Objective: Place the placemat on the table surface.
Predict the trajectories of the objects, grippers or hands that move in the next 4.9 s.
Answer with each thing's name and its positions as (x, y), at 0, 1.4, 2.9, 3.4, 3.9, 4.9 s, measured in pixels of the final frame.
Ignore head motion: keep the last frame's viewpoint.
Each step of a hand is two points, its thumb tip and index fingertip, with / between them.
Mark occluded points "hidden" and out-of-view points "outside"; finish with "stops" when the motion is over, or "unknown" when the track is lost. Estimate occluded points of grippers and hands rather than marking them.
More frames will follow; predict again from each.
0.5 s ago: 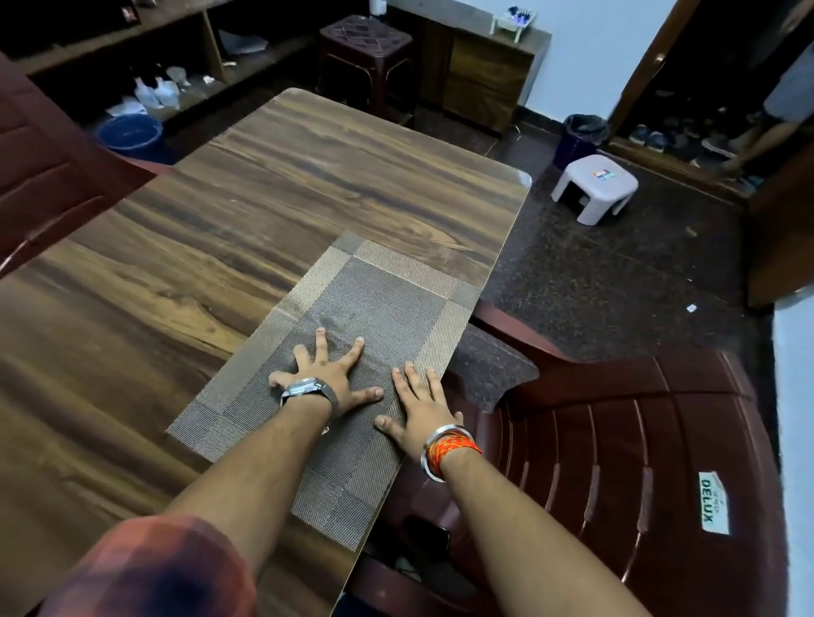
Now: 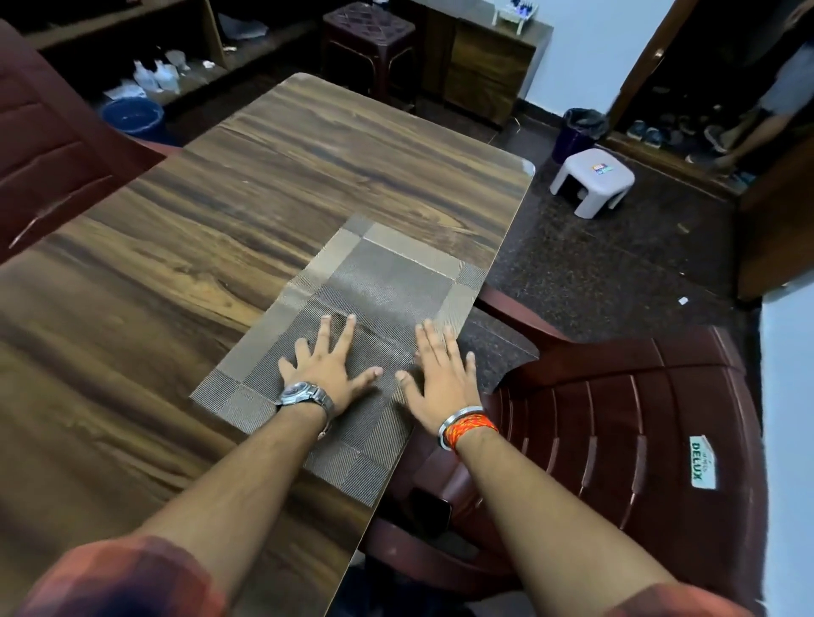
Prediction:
left hand: (383, 366)/(354, 314) outside unknown
right hand: (401, 370)/(420, 323) outside unknown

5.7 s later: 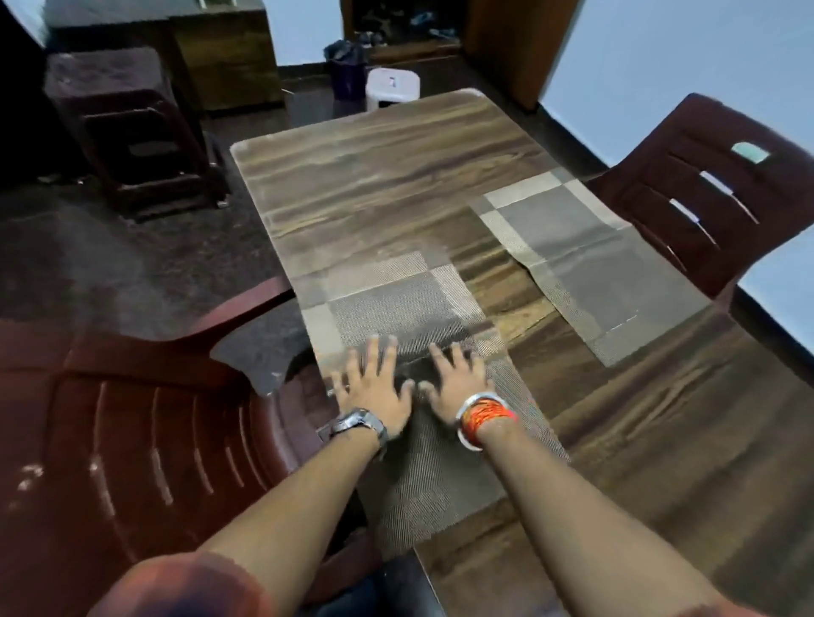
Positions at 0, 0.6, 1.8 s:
grey woven placemat with beige border: (420, 388) (406, 361) (404, 342)
left hand: (408, 377)/(388, 335) (413, 362)/(405, 327) (412, 347)/(401, 314)
right hand: (424, 381)/(434, 342) (404, 352)/(413, 321) (401, 337)/(413, 307)

